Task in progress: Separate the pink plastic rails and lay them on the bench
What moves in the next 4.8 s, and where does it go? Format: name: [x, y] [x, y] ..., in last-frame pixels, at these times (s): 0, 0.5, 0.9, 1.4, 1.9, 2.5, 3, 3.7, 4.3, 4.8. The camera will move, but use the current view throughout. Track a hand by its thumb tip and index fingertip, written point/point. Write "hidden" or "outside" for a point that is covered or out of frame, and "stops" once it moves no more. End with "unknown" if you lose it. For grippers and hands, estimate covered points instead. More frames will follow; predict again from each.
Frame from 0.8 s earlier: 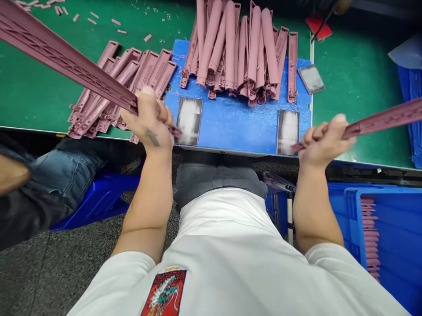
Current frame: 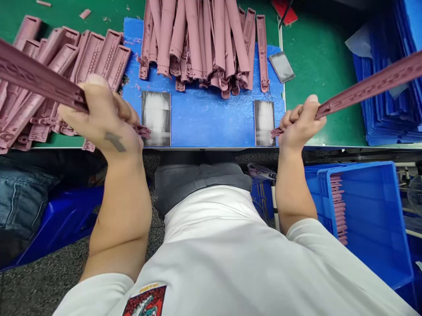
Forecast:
pink plastic rail: [43, 85] [19, 94] outside [141, 140] outside [53, 104] [12, 31] [62, 46] [101, 23] [99, 15]
pink plastic rail: [359, 91] [346, 108] [329, 123] [285, 126] [335, 107] [353, 108] [335, 78] [348, 61] [325, 37] [325, 41]
right hand: [317, 99]/[299, 125] [315, 103]/[306, 129] [309, 100]/[303, 123] [283, 138]/[289, 126] [319, 83]/[306, 99] [326, 77]/[305, 115] [345, 71]/[312, 100] [331, 60]/[305, 97] [295, 51]/[291, 86] [287, 54]/[287, 88]

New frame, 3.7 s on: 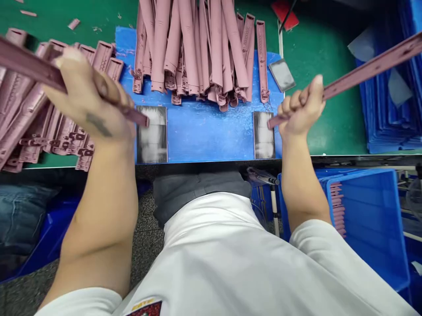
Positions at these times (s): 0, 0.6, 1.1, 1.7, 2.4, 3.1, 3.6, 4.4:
pink plastic rail: [43, 72] [84, 38] [81, 33] [98, 38] outside [56, 237] [69, 230] [65, 27]
pink plastic rail: [353, 77] [329, 48] [329, 53] [307, 58] [338, 110] [335, 200] [307, 184] [306, 81]
left hand: [66, 58]/[86, 100] [130, 59]/[117, 76] [131, 63]/[117, 79] [127, 57]/[117, 69] [101, 74]/[119, 112] [116, 162]/[133, 176] [136, 140]/[141, 160] [142, 85]/[127, 119]
right hand: [336, 77]/[306, 110] [296, 63]/[292, 95] [288, 66]/[287, 99] [287, 63]/[284, 91] [307, 99]/[288, 120] [295, 150]/[280, 160] [283, 135]/[271, 140] [281, 96]/[281, 121]

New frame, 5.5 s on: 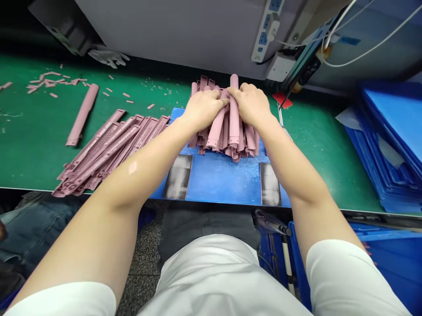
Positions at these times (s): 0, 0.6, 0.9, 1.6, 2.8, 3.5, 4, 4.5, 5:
pink plastic rail: [218, 118] [206, 121] hidden hidden hidden hidden hidden hidden hidden
pink plastic rail: [234, 112] [224, 118] hidden hidden hidden hidden hidden hidden hidden
pink plastic rail: [150, 140] [150, 140] [150, 140] [161, 157] hidden [323, 163] [331, 175] [324, 178] [341, 181]
pink plastic rail: [142, 136] [142, 136] [142, 136] [142, 136] [134, 157] [181, 145] [152, 153] [99, 170] [126, 175]
left hand: [221, 106]/[226, 103] [210, 160]/[215, 150] [194, 164]/[198, 156] [168, 224]/[165, 210] [187, 171]/[170, 189] [196, 171]/[183, 190] [181, 167]/[169, 190] [144, 164]/[140, 189] [145, 171]/[144, 188]
right hand: [236, 97]/[229, 94] [224, 136]/[216, 132] [181, 154]/[179, 150] [126, 174]/[151, 166] unknown

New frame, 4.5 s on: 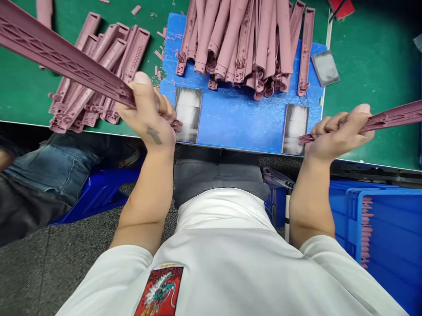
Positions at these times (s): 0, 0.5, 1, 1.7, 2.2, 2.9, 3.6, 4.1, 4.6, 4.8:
pink plastic rail: [386, 118] [416, 119] [375, 138] [414, 115] [353, 129] outside [399, 134] outside outside [391, 40]
pink plastic rail: [76, 67] [116, 91] [80, 74] [120, 88] [145, 110] [90, 85] [83, 81] [119, 30] [123, 65] [154, 21]
left hand: [143, 75]/[146, 122] [146, 93]/[150, 122] [156, 78]/[148, 121] [157, 87]/[153, 122] [179, 148]/[179, 142] [150, 76]/[139, 88] [124, 39]/[136, 81] [129, 23]/[138, 75] [162, 49]/[151, 75] [176, 49]/[166, 64]
right hand: [364, 117]/[341, 142] [373, 117]/[346, 143] [362, 123]/[347, 144] [374, 118]/[343, 144] [322, 151]/[318, 150] [387, 84]/[371, 109] [392, 90]/[362, 119] [401, 65]/[364, 111] [374, 67]/[350, 110] [350, 57]/[337, 97]

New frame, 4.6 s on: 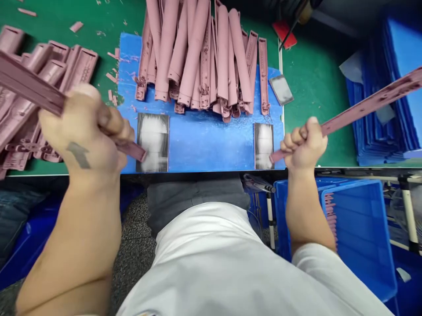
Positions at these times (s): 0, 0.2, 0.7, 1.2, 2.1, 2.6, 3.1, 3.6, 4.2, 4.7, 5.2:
pink plastic rail: [353, 113] [326, 64] [320, 53] [311, 54] [334, 68] [350, 107] [343, 190] [326, 206] [330, 200] [305, 194] [228, 33]
pink plastic rail: [40, 90] [82, 35] [72, 15] [85, 15] [74, 9] [11, 102] [1, 261] [39, 271] outside [47, 254] [162, 47]
left hand: [98, 69]/[87, 100] [121, 66]/[108, 85] [119, 57]/[110, 75] [128, 55]/[116, 70] [101, 35]/[105, 64] [74, 54]/[103, 108] [102, 154]/[118, 176] [113, 162]/[125, 178] [100, 177]/[114, 196] [115, 149]/[131, 164] outside
right hand: [317, 88]/[305, 122] [299, 77]/[294, 109] [290, 69]/[286, 100] [281, 66]/[282, 97] [324, 60]/[298, 99] [328, 85]/[299, 118] [301, 152]/[288, 163] [295, 157]/[281, 165] [298, 167]/[285, 174] [288, 145]/[275, 150] outside/[209, 13]

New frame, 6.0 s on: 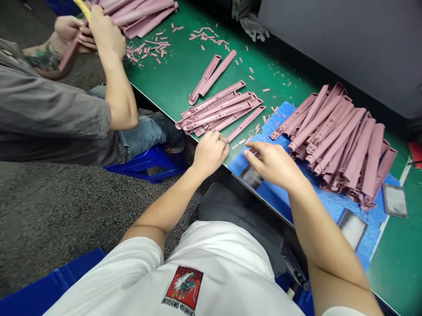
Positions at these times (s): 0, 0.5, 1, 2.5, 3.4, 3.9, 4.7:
pink plastic rail: [243, 126] [351, 156] outside outside outside outside outside
pink plastic rail: [231, 116] [234, 115] [248, 92] [287, 103] [302, 109] [296, 107] [303, 117]
left hand: [225, 144]/[227, 145] [231, 130]/[230, 128] [255, 120]/[247, 125] [290, 120]/[277, 135] [296, 119]/[290, 127] [294, 115]/[286, 129] [303, 140]/[270, 148]
right hand: [243, 153]/[243, 150] [294, 169]/[296, 165] outside/[417, 264] outside [417, 190]/[400, 209] outside/[410, 213] outside/[398, 253]

